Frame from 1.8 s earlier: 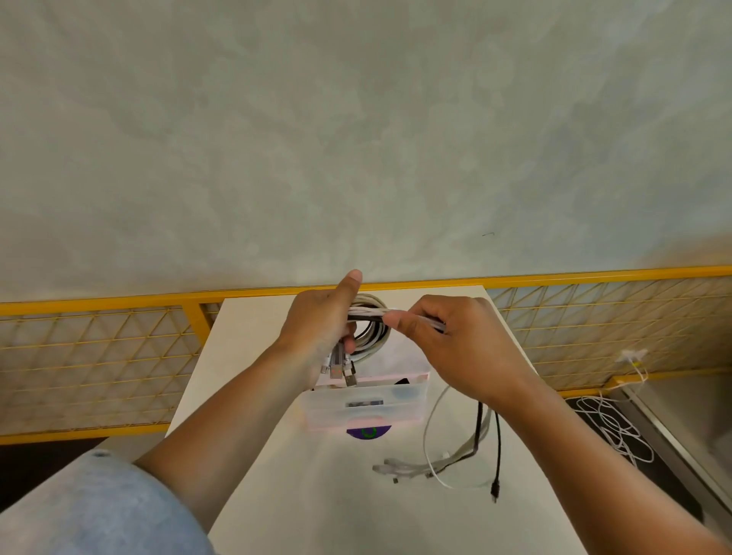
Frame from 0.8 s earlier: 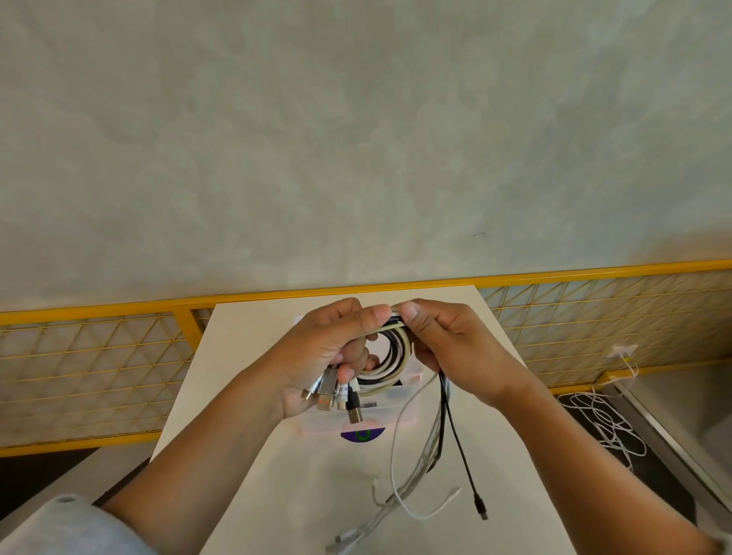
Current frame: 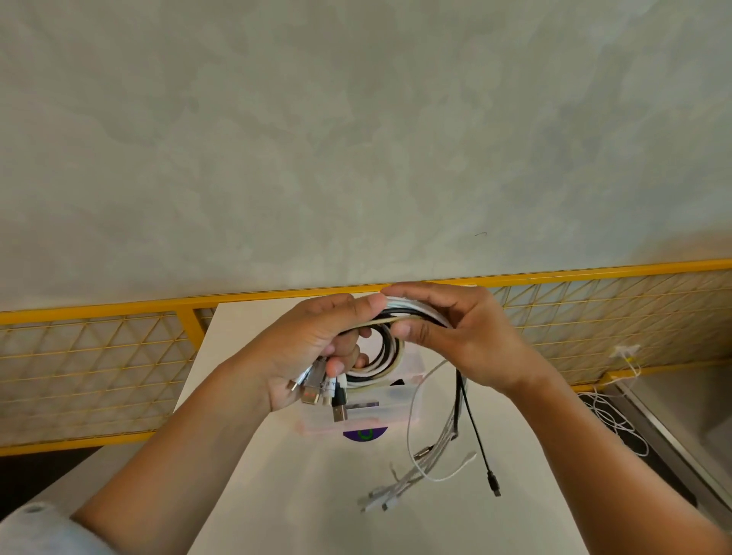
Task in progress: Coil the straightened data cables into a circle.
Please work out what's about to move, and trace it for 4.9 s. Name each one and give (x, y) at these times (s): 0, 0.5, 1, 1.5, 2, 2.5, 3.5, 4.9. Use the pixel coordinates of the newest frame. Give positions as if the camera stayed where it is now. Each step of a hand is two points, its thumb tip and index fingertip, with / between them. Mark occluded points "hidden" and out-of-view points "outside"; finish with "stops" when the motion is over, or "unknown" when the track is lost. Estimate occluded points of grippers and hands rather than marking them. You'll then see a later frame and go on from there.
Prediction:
bundle of black, white and beige data cables: (381, 347) (379, 341) (381, 336) (372, 341) (371, 350) (369, 363) (363, 339) (365, 347)
left hand: (382, 299)/(381, 328) (393, 285)/(384, 323) (375, 281)/(378, 321) (359, 293)/(399, 331) (377, 258)/(390, 321) (384, 272)/(384, 336) (353, 270)/(336, 303) (352, 265)/(362, 323)
right hand: (400, 327)/(388, 289) (406, 290)/(401, 284) (408, 300)/(391, 284) (399, 306)/(374, 297) (378, 323)/(358, 299) (373, 332)/(356, 315) (417, 298)/(400, 320) (384, 321)/(366, 306)

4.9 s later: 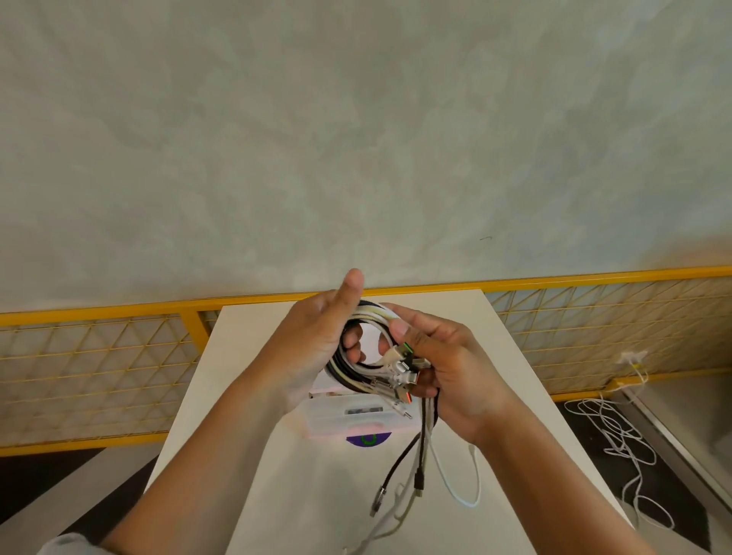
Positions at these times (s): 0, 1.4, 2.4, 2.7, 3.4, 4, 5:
bundle of black, white and beige data cables: (371, 352) (358, 352) (371, 332) (381, 334) (371, 368) (353, 366) (355, 322)
left hand: (359, 270)/(368, 328) (367, 280)/(343, 328) (331, 273)/(342, 300) (349, 267)/(365, 321) (417, 336)/(403, 333) (388, 320)/(364, 353) (371, 268)/(345, 301)
right hand: (390, 327)/(371, 311) (403, 310)/(393, 307) (345, 342)/(354, 307) (379, 329)/(373, 325) (369, 369)/(363, 332) (425, 345)/(416, 351) (393, 341)/(384, 343)

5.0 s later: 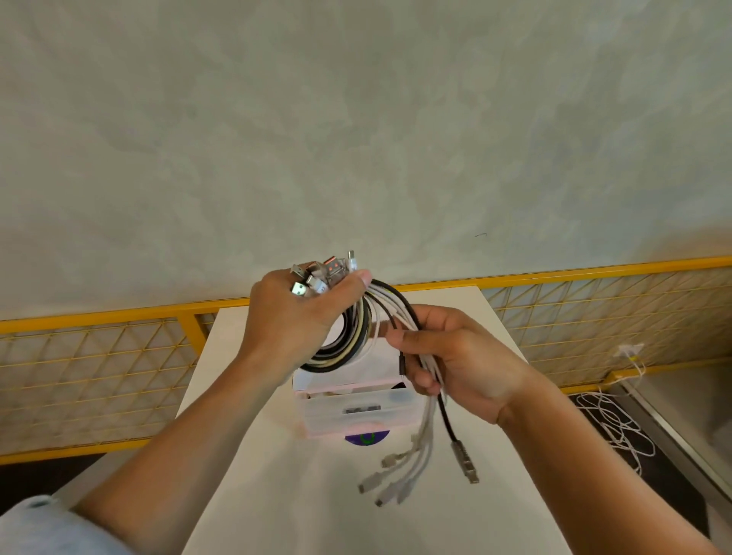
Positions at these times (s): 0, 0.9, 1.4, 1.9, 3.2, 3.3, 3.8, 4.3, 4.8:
bundle of black, white and beige data cables: (348, 322) (381, 359) (380, 385) (386, 377) (390, 359) (395, 356) (403, 351) (396, 346) (394, 345)
left hand: (362, 267)/(336, 301) (345, 262)/(383, 329) (371, 402)/(381, 379) (380, 379)/(383, 359) (391, 355)/(395, 332) (395, 354)/(399, 329) (401, 347)/(413, 313) (391, 345)/(400, 328) (389, 346)/(400, 318)
right hand: (385, 340)/(377, 341) (385, 364)/(398, 357) (378, 387)/(378, 376) (376, 325)/(379, 340) (415, 319)/(419, 332) (410, 318)/(406, 324) (409, 348)/(405, 347) (424, 334)/(400, 326) (390, 359)/(378, 330)

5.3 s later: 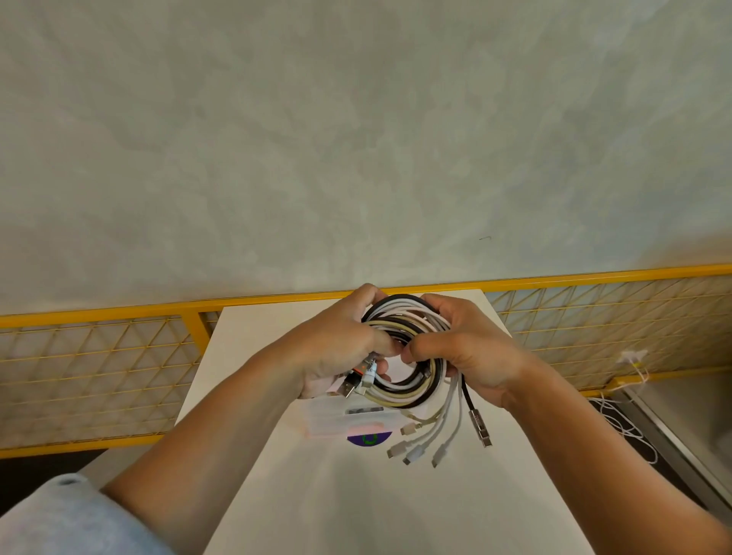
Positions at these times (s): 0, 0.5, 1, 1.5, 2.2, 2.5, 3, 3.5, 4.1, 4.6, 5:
bundle of black, white and beige data cables: (405, 351) (404, 358) (403, 363) (392, 373) (383, 383) (381, 383) (379, 368) (378, 362) (378, 345) (380, 361) (377, 357)
left hand: (401, 350)/(402, 314) (395, 359)/(403, 331) (392, 370)/(397, 340) (394, 390)/(398, 348) (421, 367)/(419, 352) (419, 361)/(399, 361) (403, 341)/(388, 347) (386, 292)/(382, 332) (377, 276)/(381, 310) (395, 301)/(367, 331) (383, 294)/(376, 328)
right hand: (404, 361)/(391, 324) (407, 359)/(396, 320) (404, 364)/(394, 333) (396, 377)/(380, 355) (403, 322)/(418, 348) (394, 315)/(417, 344) (411, 327)/(424, 344) (424, 327)/(424, 343) (414, 302)/(386, 297) (413, 279)/(412, 290) (420, 261)/(418, 270)

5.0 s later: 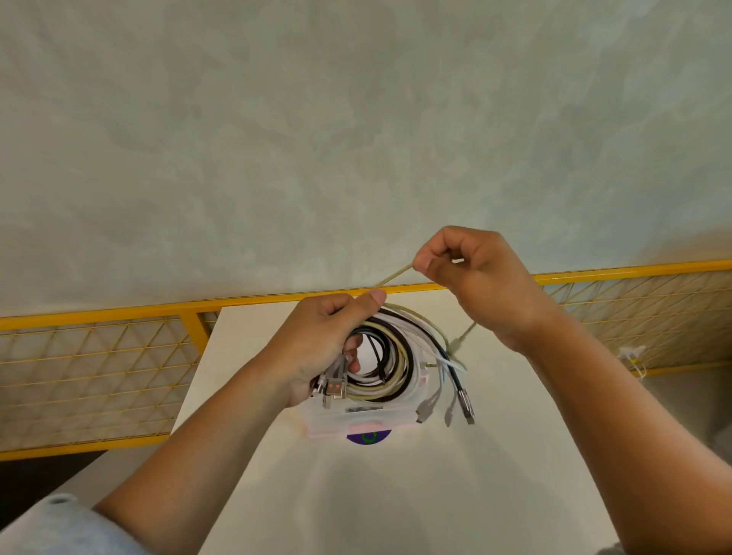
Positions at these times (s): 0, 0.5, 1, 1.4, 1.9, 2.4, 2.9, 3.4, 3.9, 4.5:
bundle of black, white and beige data cables: (375, 355) (361, 356) (367, 373) (370, 374) (368, 365) (375, 372) (367, 366) stops
left hand: (382, 292)/(374, 326) (375, 295)/(356, 330) (390, 313)/(369, 345) (397, 314)/(372, 345) (388, 304)/(369, 335) (402, 314)/(382, 343) (388, 306)/(369, 339) (387, 310)/(365, 341) (381, 303)/(372, 331) (382, 301)/(367, 337)
right hand: (418, 259)/(416, 267) (417, 321)/(424, 327) (392, 286)/(391, 302) (403, 271)/(403, 285) (394, 318)/(392, 319) (408, 268)/(405, 277) (390, 293)/(391, 302) (398, 289)/(405, 300) (390, 341)/(379, 316) (403, 327)/(385, 314)

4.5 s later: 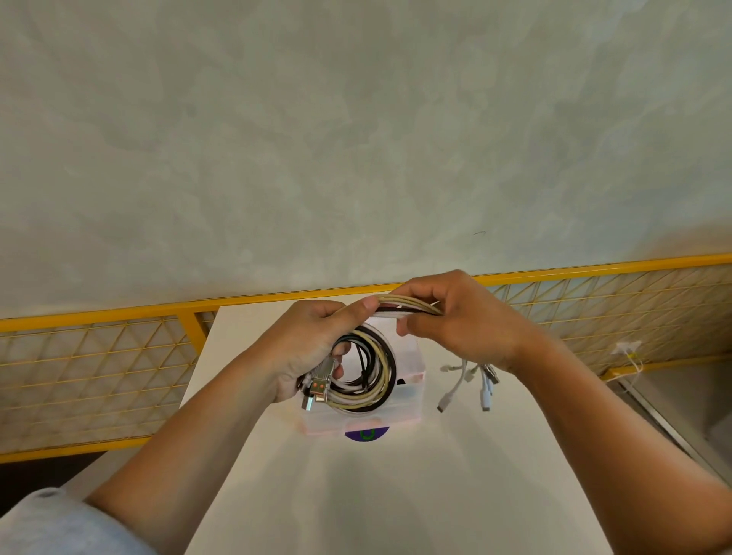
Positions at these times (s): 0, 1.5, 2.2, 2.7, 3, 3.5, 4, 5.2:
bundle of black, white and beige data cables: (358, 360) (370, 361) (362, 361) (370, 355) (371, 353) (363, 358) (362, 369) (352, 381)
left hand: (377, 297)/(362, 334) (353, 282)/(372, 339) (382, 277)/(371, 343) (367, 263)/(362, 344) (372, 267)/(368, 337) (363, 281)/(351, 332) (377, 289)/(359, 342) (388, 314)/(364, 346)
right hand: (398, 323)/(380, 310) (380, 361)/(365, 347) (367, 362)/(357, 339) (368, 354)/(356, 330) (373, 350)/(357, 328) (406, 330)/(394, 322) (396, 329)/(390, 319) (408, 357)/(423, 353)

